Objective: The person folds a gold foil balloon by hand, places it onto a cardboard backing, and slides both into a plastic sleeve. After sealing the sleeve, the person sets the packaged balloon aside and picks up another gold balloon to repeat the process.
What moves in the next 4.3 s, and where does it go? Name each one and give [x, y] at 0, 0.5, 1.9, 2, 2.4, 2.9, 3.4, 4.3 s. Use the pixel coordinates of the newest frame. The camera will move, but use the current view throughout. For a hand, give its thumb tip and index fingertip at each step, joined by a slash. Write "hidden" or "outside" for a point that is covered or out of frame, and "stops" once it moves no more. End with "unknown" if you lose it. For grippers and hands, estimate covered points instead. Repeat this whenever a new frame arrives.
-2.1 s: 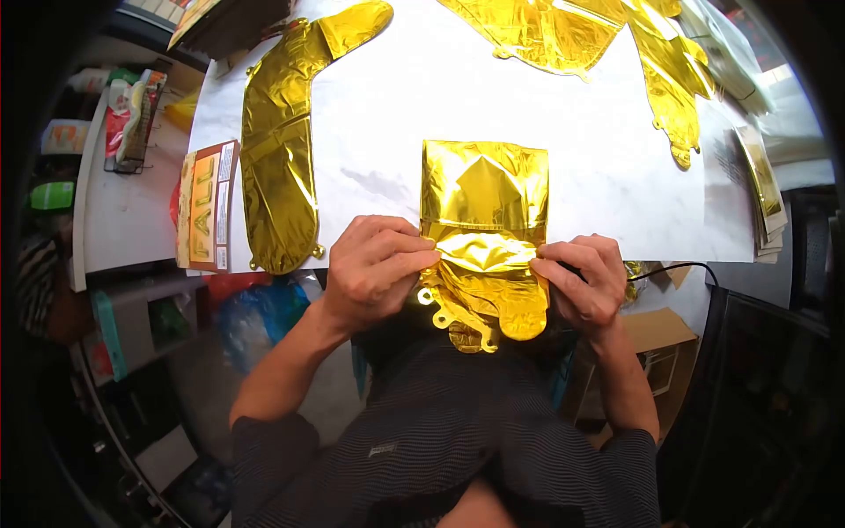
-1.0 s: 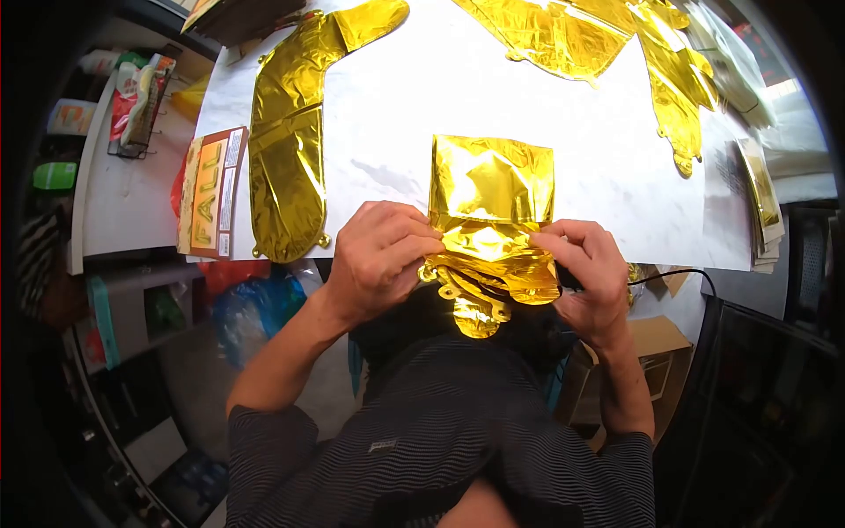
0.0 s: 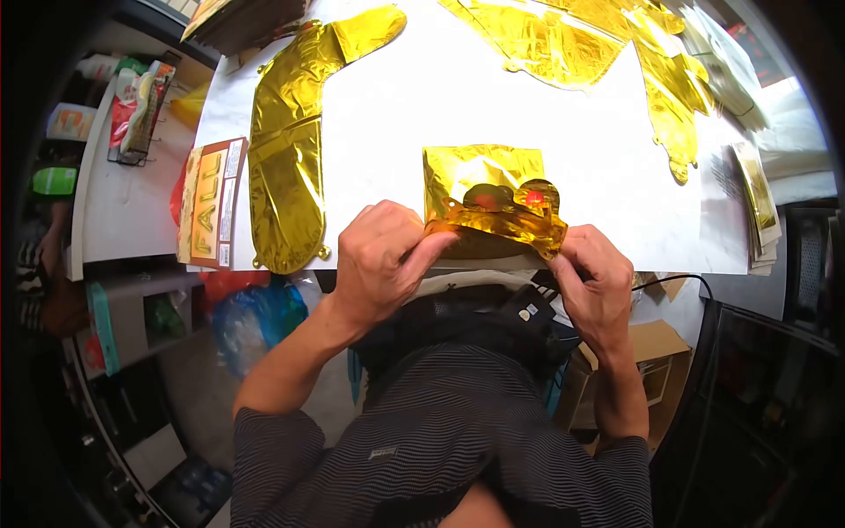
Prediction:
left hand: [441, 239]/[424, 239] [428, 263]/[441, 242] [420, 252]/[437, 240] [420, 249]/[436, 237] [445, 237]/[429, 222] [438, 228]/[426, 191] [437, 223]/[419, 182] [466, 227]/[495, 198]
right hand: [549, 253]/[555, 243] [558, 254]/[556, 249] [534, 265]/[534, 232] [546, 261]/[554, 229] [551, 240]/[559, 214] [553, 234]/[560, 206] [544, 225]/[556, 201] [544, 224]/[555, 200]

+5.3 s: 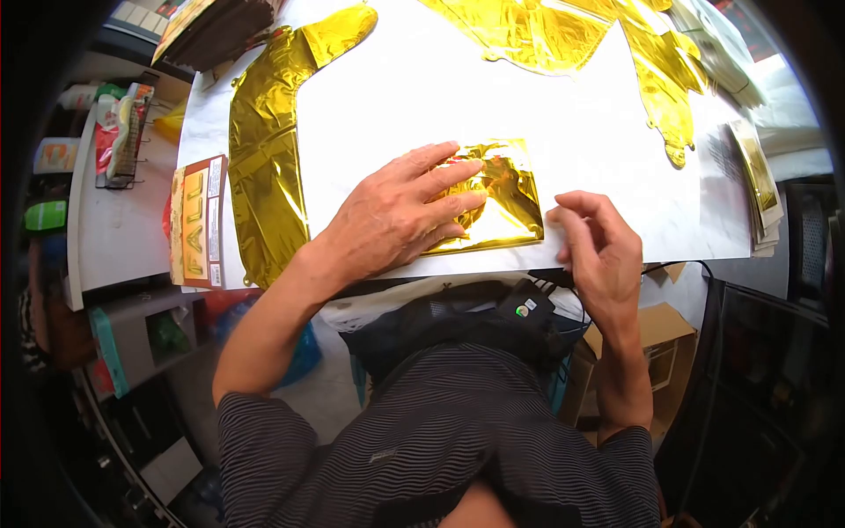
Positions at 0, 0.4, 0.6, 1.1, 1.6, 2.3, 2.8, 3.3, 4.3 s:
left hand: [456, 228]/[475, 197] [456, 227]/[475, 196] [458, 228]/[475, 196] [454, 228]/[481, 194] [452, 224]/[475, 191] [424, 224]/[470, 195] [424, 222]/[463, 194] [422, 220]/[474, 193] [426, 227]/[464, 198]
right hand: [563, 221]/[560, 201] [539, 261]/[527, 227] [521, 275]/[526, 228] [477, 309]/[500, 211] [467, 328]/[470, 239] [466, 325]/[471, 238] [436, 324]/[423, 248] [457, 309]/[481, 221] [510, 179]/[512, 132]

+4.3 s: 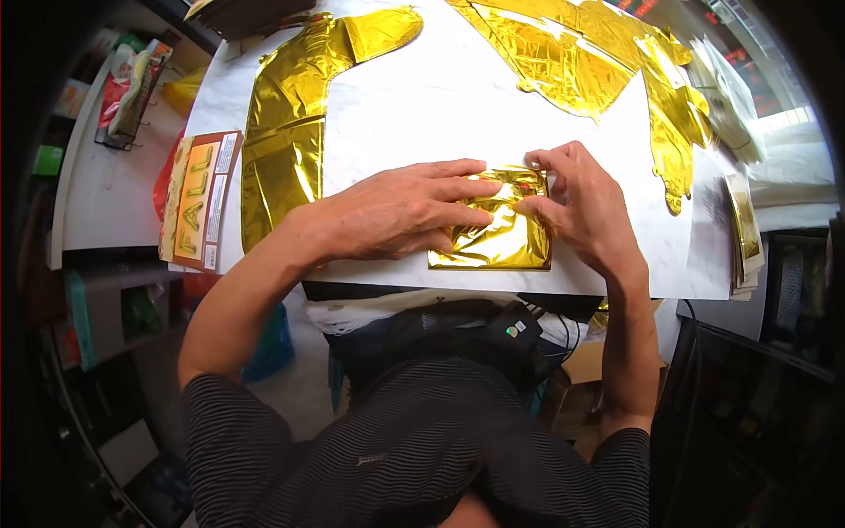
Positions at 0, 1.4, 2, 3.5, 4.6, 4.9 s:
folded gold foil balloon: [491, 219] [503, 278] [523, 279] [547, 285] [544, 275] [537, 269]
left hand: [446, 241]/[487, 218] [463, 295]/[501, 274] [480, 310]/[502, 290] [515, 297]/[508, 266] [496, 269]/[488, 241] [482, 279]/[491, 255]
right hand: [529, 206]/[538, 163] [548, 303]/[533, 289] [561, 307]/[551, 293] [545, 295]/[540, 273] [544, 286]/[545, 262] [537, 281]/[543, 254]

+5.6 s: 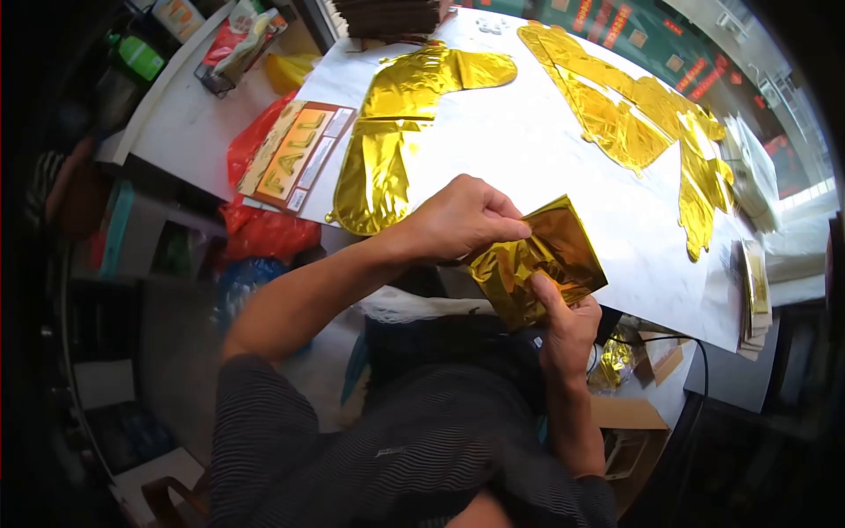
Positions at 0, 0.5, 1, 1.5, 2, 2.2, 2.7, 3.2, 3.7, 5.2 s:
folded gold foil balloon: [541, 261] [572, 232] [564, 228] [565, 231] [672, 273] [687, 308] [673, 277] [673, 271] [666, 248] [665, 259]
cardboard backing card with FALL print: [296, 156] [296, 156] [301, 155] [266, 140] [536, 158] [587, 227] [568, 196] [550, 221] [548, 213] [548, 213]
left hand: [525, 234]/[516, 237] [287, 126]/[267, 113] [268, 147]/[257, 146] [224, 133]/[223, 140] [449, 46]/[460, 39] [562, 160]/[565, 156] [554, 234]/[574, 194] [526, 191]/[529, 168] [525, 109]/[517, 94] [577, 65]/[569, 63]
right hand: [538, 280]/[541, 264] [574, 246]/[575, 234] [565, 240]/[567, 231] [568, 244]/[570, 233] [670, 291]/[672, 273] [683, 324]/[691, 308] [672, 293]/[672, 277] [674, 288]/[676, 272] [665, 263]/[671, 247] [664, 275]/[667, 259]

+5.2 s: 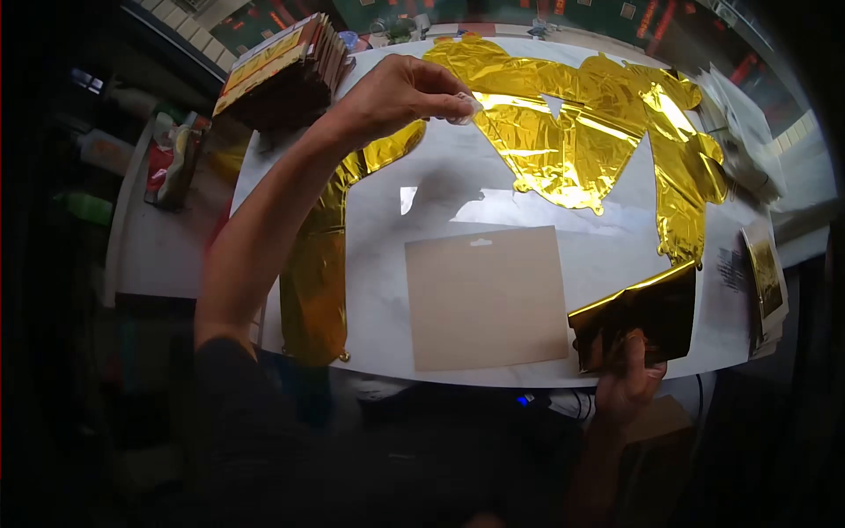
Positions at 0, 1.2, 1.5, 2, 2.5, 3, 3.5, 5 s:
folded gold foil balloon: [635, 321] [565, 334] [518, 317] [512, 317] [508, 318] [507, 319] [507, 331] [563, 356]
cardboard backing card with FALL print: [486, 300] [498, 310] [495, 312] [501, 316] [503, 316] [504, 318] [504, 325] [558, 356]
small white ribbon coil: [463, 108] [499, 294] hidden hidden hidden hidden hidden hidden
left hand: [471, 108]/[468, 102] [466, 277]/[448, 263] [461, 279]/[443, 268] [469, 287]/[476, 279] [490, 322]/[495, 291] [487, 316]/[489, 284] [490, 324]/[494, 293] [547, 357]/[545, 320]
right hand: [632, 343]/[638, 319] [572, 350]/[574, 330] [520, 324]/[525, 311] [511, 325]/[518, 316] [510, 328]/[515, 315] [531, 337]/[537, 323] [565, 309]/[570, 284] [570, 371]/[576, 347]

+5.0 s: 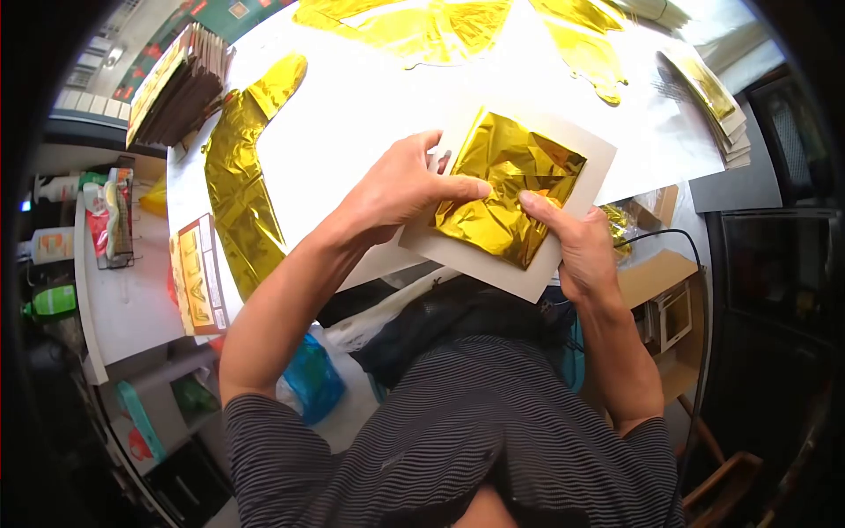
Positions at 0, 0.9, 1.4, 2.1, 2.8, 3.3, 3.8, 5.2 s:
folded gold foil balloon: [510, 187] [560, 182] [644, 266] [654, 261] [648, 264] [640, 262] [642, 261] [564, 204]
cardboard backing card with FALL print: [508, 195] [562, 181] [646, 260] [658, 255] [650, 259] [643, 258] [643, 256] [565, 207]
clear plastic sleeve: [671, 112] [671, 112] [671, 112] [671, 112] [672, 116] [669, 114] [689, 114] [554, 153]
left hand: [488, 187]/[475, 161] [526, 180]/[518, 147] [668, 131]/[672, 120] [677, 139]/[677, 131] [681, 145]/[678, 137] [679, 145]/[691, 134] [699, 103]/[699, 105] [490, 167]/[484, 153]
right hand: [524, 199]/[524, 180] [571, 200]/[577, 174] [652, 282]/[659, 264] [661, 276]/[668, 256] [653, 280]/[660, 262] [645, 278]/[651, 260] [649, 278]/[653, 259] [576, 218]/[580, 202]

